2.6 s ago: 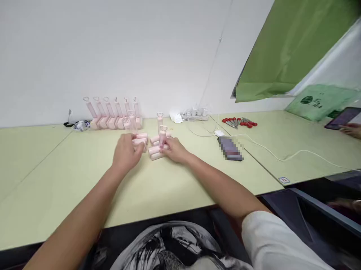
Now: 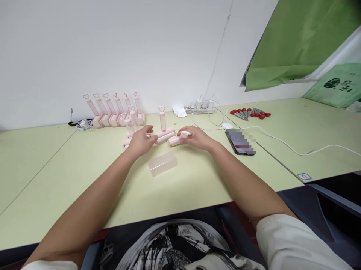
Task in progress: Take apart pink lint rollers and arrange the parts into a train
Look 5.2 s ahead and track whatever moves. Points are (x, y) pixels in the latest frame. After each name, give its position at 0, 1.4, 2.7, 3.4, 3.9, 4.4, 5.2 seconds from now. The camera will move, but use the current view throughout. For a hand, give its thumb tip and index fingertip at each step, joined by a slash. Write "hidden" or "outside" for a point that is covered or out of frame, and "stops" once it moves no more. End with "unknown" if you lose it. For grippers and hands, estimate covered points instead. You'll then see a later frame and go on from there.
pink lint roller frame: (177, 140) (174, 138) (178, 139) (162, 131) (162, 132) (160, 134) (158, 130)
white adhesive roll: hidden hidden (179, 147) (160, 138) (158, 138) (155, 139) (158, 138)
translucent handle tube: (183, 136) (186, 134) (180, 128) (168, 125) (169, 123) (169, 124) (171, 119)
pink heart-loop handle cap: (186, 133) (196, 131) (180, 121) (173, 120) (175, 115) (177, 115) (180, 107)
pink lint roller with heart handle: (165, 135) (156, 133) (148, 131) stops
left hand: (157, 137)/(153, 128) (152, 137)/(149, 134) (162, 149)/(164, 137) (156, 133)/(151, 129) (156, 133)/(150, 128) (156, 133)/(147, 127) (161, 133)/(147, 123)
right hand: (179, 141)/(177, 138) (182, 140)/(178, 136) (176, 135)/(177, 135) (172, 139)/(170, 129) (168, 148)/(164, 134) (165, 152)/(161, 136) (171, 149)/(159, 129)

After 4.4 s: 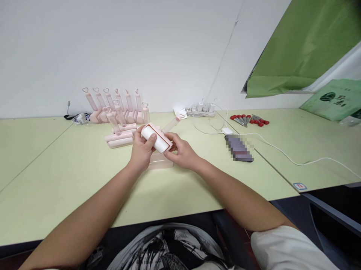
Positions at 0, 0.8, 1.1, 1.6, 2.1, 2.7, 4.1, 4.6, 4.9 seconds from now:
pink lint roller frame: (161, 134) (159, 130) (155, 127) (171, 127) (178, 126) (176, 124) (173, 129) (171, 131) (164, 132)
white adhesive roll: (155, 140) (159, 139) (158, 142) (161, 143) (195, 246) (179, 225) (166, 171) (159, 167) (159, 167)
translucent handle tube: (171, 125) (174, 120) (174, 117) (181, 120) (186, 123) hidden (181, 126) (179, 124) (175, 125)
pink heart-loop handle cap: (180, 117) (183, 108) (185, 102) (183, 123) (192, 121) (190, 119) (186, 123) (185, 121) (182, 119)
left hand: (158, 133)/(147, 126) (163, 133)/(148, 122) (163, 134)/(147, 123) (167, 138)/(153, 124) (192, 268)/(209, 247) (179, 236)/(184, 228) (168, 176)/(172, 167) (168, 143)/(164, 140) (168, 130)/(165, 134)
right hand: (165, 153)/(162, 137) (171, 151)/(161, 130) (172, 149)/(160, 129) (174, 137)/(175, 129) (179, 135)/(181, 127) (178, 130)/(179, 125) (176, 138)/(176, 129) (174, 139)/(174, 131) (168, 142)/(166, 132)

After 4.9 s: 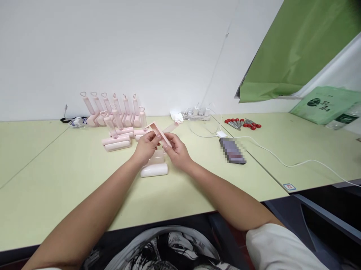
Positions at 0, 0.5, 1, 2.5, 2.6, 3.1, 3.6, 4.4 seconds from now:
pink lint roller frame: (160, 135) (148, 140) (146, 146) (173, 145) (169, 141) stops
translucent handle tube: (170, 128) (168, 137) (166, 139) (177, 134) stops
pink heart-loop handle cap: (177, 123) hidden hidden hidden hidden hidden hidden (183, 146)
pink lint roller with heart handle: (142, 133) (142, 133) (142, 133) (142, 133) (142, 133) (147, 135) (140, 134) (152, 141)
left hand: (164, 134)/(161, 137) (161, 137)/(159, 136) (160, 143)/(164, 140) (168, 144)/(170, 141) (163, 138)/(165, 137) (149, 132)/(141, 125) (141, 132)/(135, 134) (151, 145)/(159, 142)
right hand: (164, 145)/(162, 135) (168, 141)/(167, 131) (166, 146)/(161, 140) (178, 138)/(177, 134) (178, 138)/(177, 134) (178, 137)/(176, 134) stops

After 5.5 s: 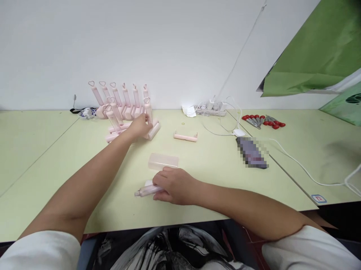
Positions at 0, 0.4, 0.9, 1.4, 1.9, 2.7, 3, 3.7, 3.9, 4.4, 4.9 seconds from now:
translucent roller cover: (164, 161) (170, 165) (172, 156) (177, 152) (174, 153) (170, 153) (170, 153) (170, 153) (170, 153) (172, 153) (174, 153)
white adhesive roll: (151, 184) (164, 180) (167, 168) (173, 164) (167, 175) stops
translucent handle tube: (148, 191) (189, 132) (189, 146) (192, 149) (197, 146) (191, 141) (200, 140) (204, 138) (190, 128) (201, 147) (203, 147)
pink heart-loop handle cap: hidden hidden hidden hidden hidden (178, 139) hidden hidden hidden (206, 143) (207, 143)
left hand: (150, 126)/(148, 121) (169, 170)/(170, 155) (170, 176)/(171, 164) (176, 172)/(174, 160) (191, 147)/(193, 138) (186, 162)/(186, 154) (192, 141)/(189, 137) (199, 140)/(191, 141) (185, 131)/(179, 133) (197, 145)/(194, 141) (200, 147)/(199, 140)
right hand: (152, 200)/(157, 189) (183, 140)/(190, 144) (190, 149)/(190, 147) (195, 142)/(195, 141) (199, 151)/(199, 149) (196, 142)/(199, 146) (201, 132)/(206, 143) (205, 131)/(199, 136) (211, 127)/(204, 128) (205, 147)/(206, 145) (205, 150)/(204, 135)

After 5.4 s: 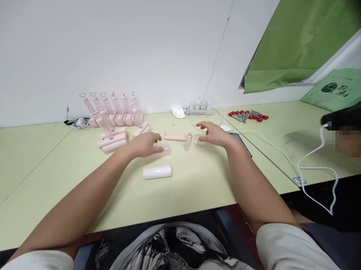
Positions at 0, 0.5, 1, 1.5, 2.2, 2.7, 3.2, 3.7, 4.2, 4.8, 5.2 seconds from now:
pink lint roller frame: (175, 138) hidden hidden hidden (166, 137) (165, 123) (164, 143) (164, 145) (161, 142) stops
translucent roller cover: (164, 150) (176, 145) (168, 141) (166, 141) (160, 138) stops
white adhesive roll: (157, 173) (157, 173) (157, 173) (157, 173) (157, 173) (157, 173) (157, 173) (157, 173) (163, 172) (160, 165) (158, 156)
pink heart-loop handle cap: (196, 141) (194, 136) (192, 131) (195, 140) stops
round pink end cap: hidden hidden hidden (267, 162) (237, 169) hidden hidden hidden hidden hidden hidden
round pink end cap: hidden hidden hidden hidden hidden hidden hidden hidden hidden (171, 163) (176, 149)
left hand: (163, 149)/(160, 141) (176, 152)/(177, 138) (169, 148)/(164, 139) (165, 136)/(163, 135) (156, 134)/(157, 129) (153, 124)/(157, 121) (154, 147)/(158, 144) (160, 149)/(160, 150) (166, 183)/(165, 170) (164, 172)/(164, 162) (163, 160)/(161, 154)
right hand: (198, 140)/(195, 127) (188, 140)/(188, 138) (187, 135)/(187, 126) (193, 130)/(192, 125) (230, 178)/(236, 168) (179, 154)/(179, 140) (178, 147)/(176, 141) (177, 149)/(176, 151) (170, 171)/(164, 165) (171, 167)/(163, 161) (177, 152)/(170, 146)

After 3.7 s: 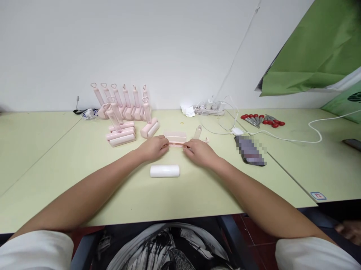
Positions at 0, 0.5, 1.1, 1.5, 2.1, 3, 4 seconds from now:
white adhesive roll: (165, 171) (171, 172) (168, 164) (166, 154) (161, 150) (192, 125) (193, 128)
round pink end cap: hidden hidden (179, 163) (185, 148) (183, 154) (193, 153) (193, 153)
left hand: (168, 148)/(167, 148) (173, 183)/(172, 170) (171, 172)/(171, 161) (171, 159)/(168, 152) (167, 150)/(163, 144) (180, 143)/(179, 129) (190, 155)/(186, 152)
right hand: (185, 148)/(184, 151) (178, 171)/(171, 164) (179, 168)/(171, 161) (186, 153)/(178, 145) (185, 156)/(183, 156) (196, 121)/(197, 115) (199, 144)/(201, 146)

